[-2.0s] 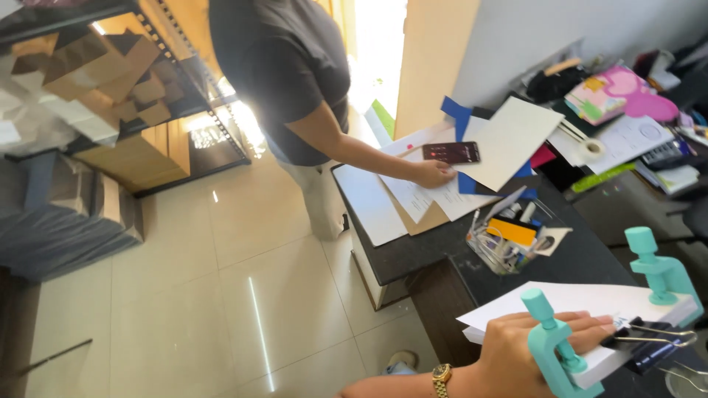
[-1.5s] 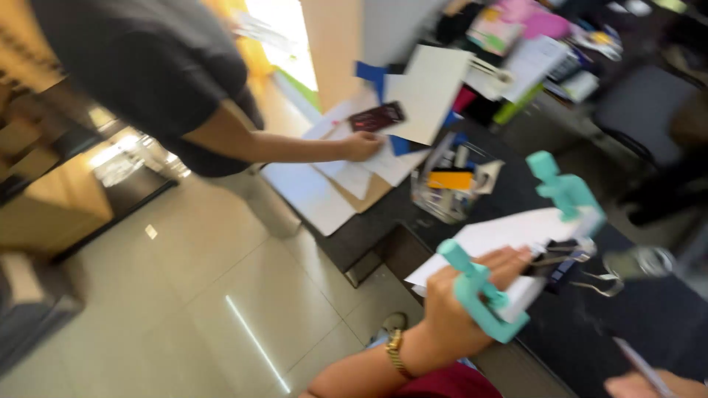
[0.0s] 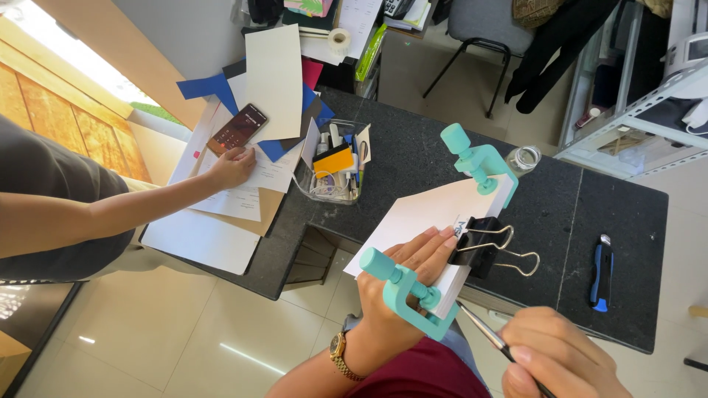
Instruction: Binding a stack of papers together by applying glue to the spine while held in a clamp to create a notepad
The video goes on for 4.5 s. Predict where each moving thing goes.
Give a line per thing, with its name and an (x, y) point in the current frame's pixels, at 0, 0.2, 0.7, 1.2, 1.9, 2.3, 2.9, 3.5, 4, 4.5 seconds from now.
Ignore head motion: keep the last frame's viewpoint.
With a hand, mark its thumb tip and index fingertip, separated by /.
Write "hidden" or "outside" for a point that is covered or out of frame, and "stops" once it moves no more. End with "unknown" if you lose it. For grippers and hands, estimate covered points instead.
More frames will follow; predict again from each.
white paper stack with teal clamps and black binder clip: (437, 229) (443, 231) (459, 232) (483, 213) (404, 243) (409, 232) (406, 214) (450, 179) (490, 167) (489, 165)
thin black-handled glue brush: (511, 354) (495, 368) (506, 363) (551, 352) (560, 152) (558, 152) (556, 162) (597, 154) (635, 205) (618, 215)
left hand: (444, 269)/(454, 243) (445, 270)/(461, 245) (463, 271)/(475, 245) (486, 249)/(498, 225) (407, 259)/(395, 244) (411, 254)/(400, 233) (404, 238)/(399, 208) (448, 210)/(450, 187) (492, 207)/(502, 174) (487, 200)/(502, 174)
right hand: (512, 363)/(512, 347) (493, 379)/(495, 360) (511, 369)/(509, 356) (559, 363)/(560, 342) (546, 149)/(546, 151) (544, 150)/(543, 154) (558, 154)/(552, 168) (601, 145)/(594, 156) (607, 207)/(597, 201) (578, 213)/(575, 211)

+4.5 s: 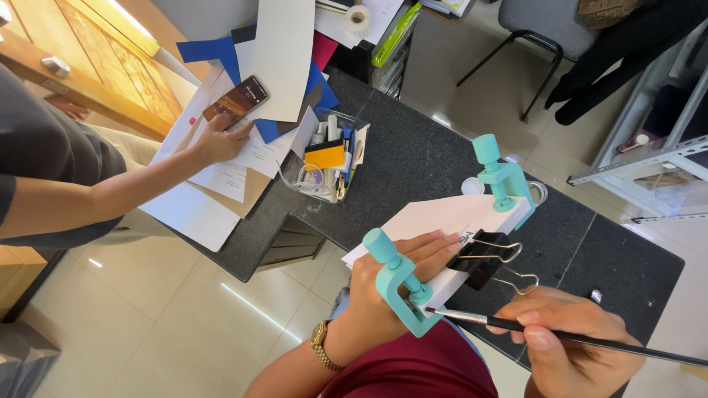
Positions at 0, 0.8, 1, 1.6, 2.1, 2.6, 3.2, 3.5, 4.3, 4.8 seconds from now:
white paper stack with teal clamps and black binder clip: (446, 233) (439, 234) (438, 233) (438, 231) (439, 229) (438, 229) (435, 224) (433, 220) stops
thin black-handled glue brush: (570, 335) (566, 327) (565, 335) (565, 331) (573, 334) (574, 326) (547, 359) (493, 365) (513, 359) (502, 366)
left hand: (433, 272)/(456, 248) (427, 273)/(451, 249) (425, 270)/(450, 249) (430, 275)/(451, 248) (427, 266)/(450, 246) (431, 269)/(452, 246) (436, 265)/(451, 241) (441, 258)/(452, 233) (440, 261)/(449, 233) (432, 258)/(446, 233)
right hand: (527, 317)/(527, 310) (526, 303)/(506, 316) (535, 315)/(529, 317) (529, 307)/(517, 315) (530, 313)/(515, 340) (538, 299)/(520, 311) (532, 331)/(523, 349) (502, 355)/(499, 377) (515, 341)/(505, 364) (514, 352)/(502, 368)

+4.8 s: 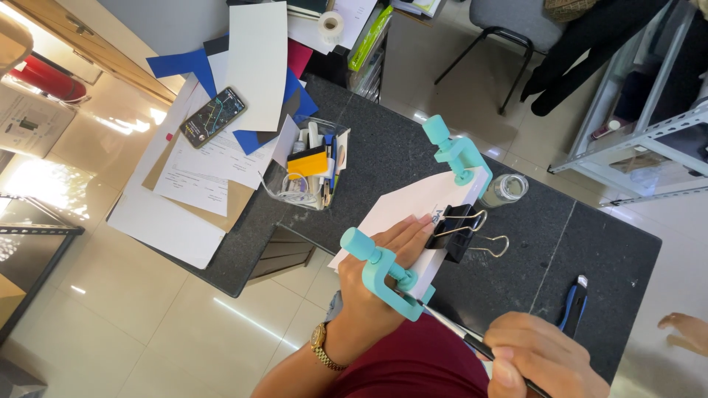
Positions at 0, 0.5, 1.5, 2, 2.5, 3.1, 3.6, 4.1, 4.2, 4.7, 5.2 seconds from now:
white paper stack with teal clamps and black binder clip: (413, 217) (415, 220) (402, 226) (390, 225) (380, 222) (376, 224) (381, 225) (385, 227) (385, 226) (387, 224) (376, 217)
thin black-handled glue brush: (494, 356) (502, 352) (494, 348) (471, 378) (457, 368) (444, 373) (427, 380) (442, 348) (438, 353) (435, 358) (593, 217)
left hand: (419, 254)/(431, 228) (428, 261)/(433, 235) (406, 258)/(421, 231) (396, 260)/(409, 233) (389, 265)/(399, 232) (382, 265)/(391, 237) (378, 274)/(392, 237) (380, 276)/(395, 241) (381, 273)/(395, 240) (380, 274)/(395, 238) (358, 259)/(371, 230)
right hand: (505, 340)/(494, 358) (508, 347)/(508, 338) (477, 324)/(487, 318) (483, 370)/(483, 375) (465, 368)/(469, 366) (452, 371)/(454, 383) (438, 384)/(445, 388) (439, 353)/(444, 350) (440, 364)/(443, 364) (445, 366)/(450, 371) (578, 201)/(571, 210)

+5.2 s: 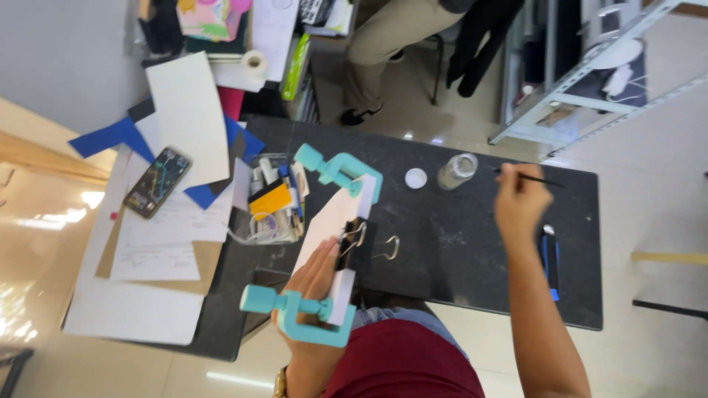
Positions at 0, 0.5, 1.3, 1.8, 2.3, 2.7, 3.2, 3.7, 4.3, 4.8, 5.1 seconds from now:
white paper stack with teal clamps and black binder clip: (335, 238) (343, 203) (371, 163) (377, 163) (374, 169) (371, 156) stops
thin black-handled glue brush: (527, 177) (485, 164) (496, 181) (485, 180) (485, 181) (531, 201) (461, 250) (452, 248) (455, 243) (446, 244) (449, 244)
left hand: (330, 283)/(334, 251) (339, 235)/(334, 204) (368, 189)/(366, 162) (369, 193)/(371, 167) (365, 199)/(371, 169) (383, 183)/(380, 161) (371, 190)/(384, 167) (366, 193)/(382, 170) (366, 188)/(384, 167) (371, 185)/(381, 164) (376, 186)/(381, 164)
right hand: (510, 167)/(508, 177) (474, 160)/(476, 166) (505, 174)/(501, 187) (494, 174)/(489, 182) (489, 182)/(488, 180) (520, 213)/(533, 201) (457, 250)/(448, 242) (447, 248)/(442, 239) (449, 242)/(443, 234) (446, 242)/(435, 237) (446, 241)/(437, 237)

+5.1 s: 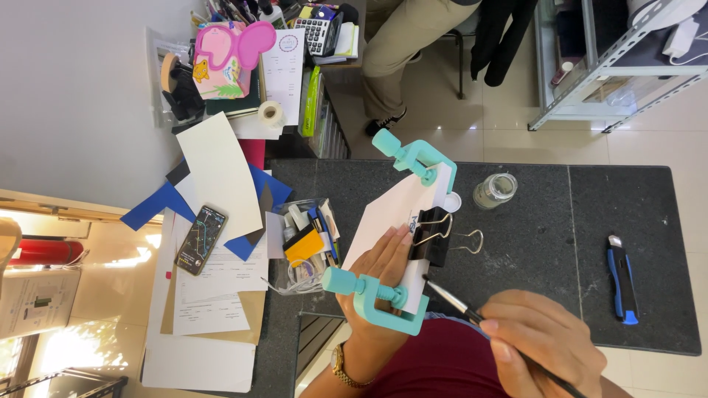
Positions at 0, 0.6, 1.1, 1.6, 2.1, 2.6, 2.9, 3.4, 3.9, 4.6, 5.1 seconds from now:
thin black-handled glue brush: (503, 337) (498, 348) (509, 342) (507, 339) (510, 332) (500, 341) (487, 343) (488, 356) (522, 323) (508, 320) (512, 326)
right hand: (499, 335)/(487, 326) (501, 358)/(491, 344) (508, 347)/(494, 332) (500, 334)/(488, 322) (495, 323)/(484, 311) (494, 339)/(482, 328) (487, 349)/(476, 340) (510, 373)/(494, 353) (494, 304)/(506, 291) (468, 280)/(481, 280) (487, 304)/(496, 296)

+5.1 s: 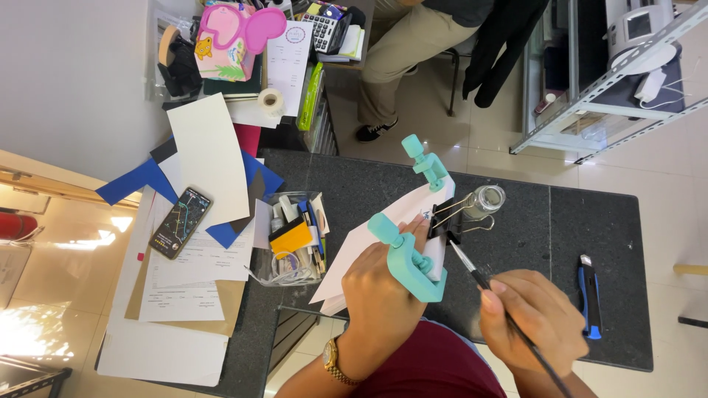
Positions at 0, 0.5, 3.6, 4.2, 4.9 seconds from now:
white paper stack with teal clamps and black binder clip: (400, 230) (402, 230) outside outside outside
thin black-handled glue brush: (509, 317) (506, 316) outside outside outside
left hand: (421, 254)/(427, 223) (424, 252)/(429, 222) (700, 381)/(687, 332) outside (707, 351)/(691, 306)
right hand: (486, 296)/(494, 289) (476, 284)/(484, 281) outside outside outside

